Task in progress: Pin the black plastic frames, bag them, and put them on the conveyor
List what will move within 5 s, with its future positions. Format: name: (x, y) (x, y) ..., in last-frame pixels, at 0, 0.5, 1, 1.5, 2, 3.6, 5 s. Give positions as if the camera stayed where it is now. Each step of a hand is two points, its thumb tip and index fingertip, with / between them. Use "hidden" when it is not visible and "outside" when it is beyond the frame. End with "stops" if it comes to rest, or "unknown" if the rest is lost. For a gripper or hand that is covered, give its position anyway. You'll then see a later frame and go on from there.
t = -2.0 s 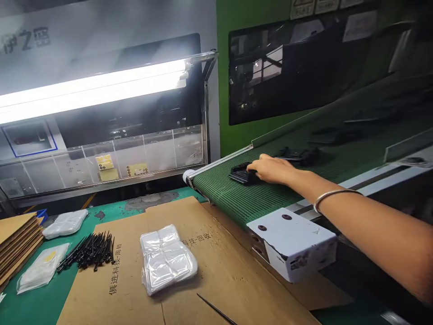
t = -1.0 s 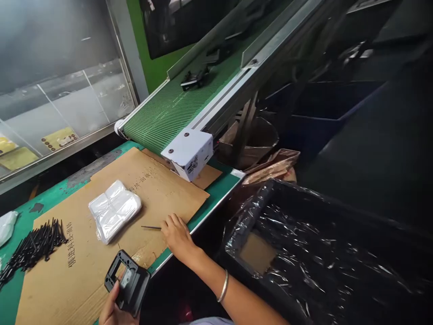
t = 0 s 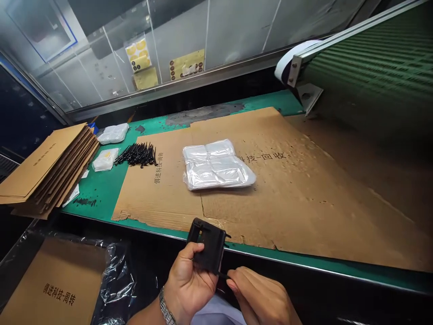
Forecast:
black plastic frame: (206, 246) (217, 271) (213, 274) (210, 272) (216, 283) (221, 307) (215, 269)
long black plastic pin: (226, 276) (228, 244) (226, 278) (222, 314) (234, 266) (257, 301) hidden
left hand: (204, 245)/(207, 237) (209, 264)/(216, 264) (216, 263)/(216, 247) (213, 264)/(214, 251) (214, 264)/(213, 247) (218, 285)/(225, 264) (195, 233)/(211, 242)
right hand: (232, 277)/(230, 290) (241, 251)/(243, 269) (234, 281)/(238, 297) (238, 308)/outside (241, 274)/(244, 294) (248, 307)/(230, 285) unknown

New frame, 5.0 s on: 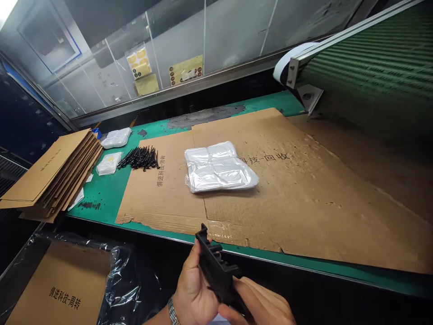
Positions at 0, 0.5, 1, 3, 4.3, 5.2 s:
black plastic frame: (219, 274) (213, 297) (215, 293) (222, 219) stops
long black plastic pin: hidden (216, 284) (218, 277) hidden hidden (285, 237)
clear plastic bag: hidden hidden hidden hidden (206, 218) (245, 230)
left hand: (197, 236)/(214, 246) (210, 256)/(211, 250) (209, 257)/(204, 242) unknown

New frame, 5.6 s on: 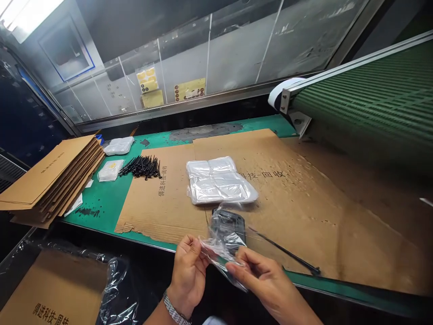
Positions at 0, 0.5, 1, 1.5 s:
black plastic frame: (228, 230) (228, 230) (229, 231) (229, 268)
clear plastic bag: (222, 253) (209, 248) (198, 237) (213, 235)
left hand: (203, 239)/(201, 248) (193, 242)/(187, 230) (175, 224)/(179, 217) (194, 230)/(202, 227)
right hand: (225, 258)/(249, 275) (216, 268)/(206, 272) (236, 241)/(245, 252) (245, 264)/(242, 265)

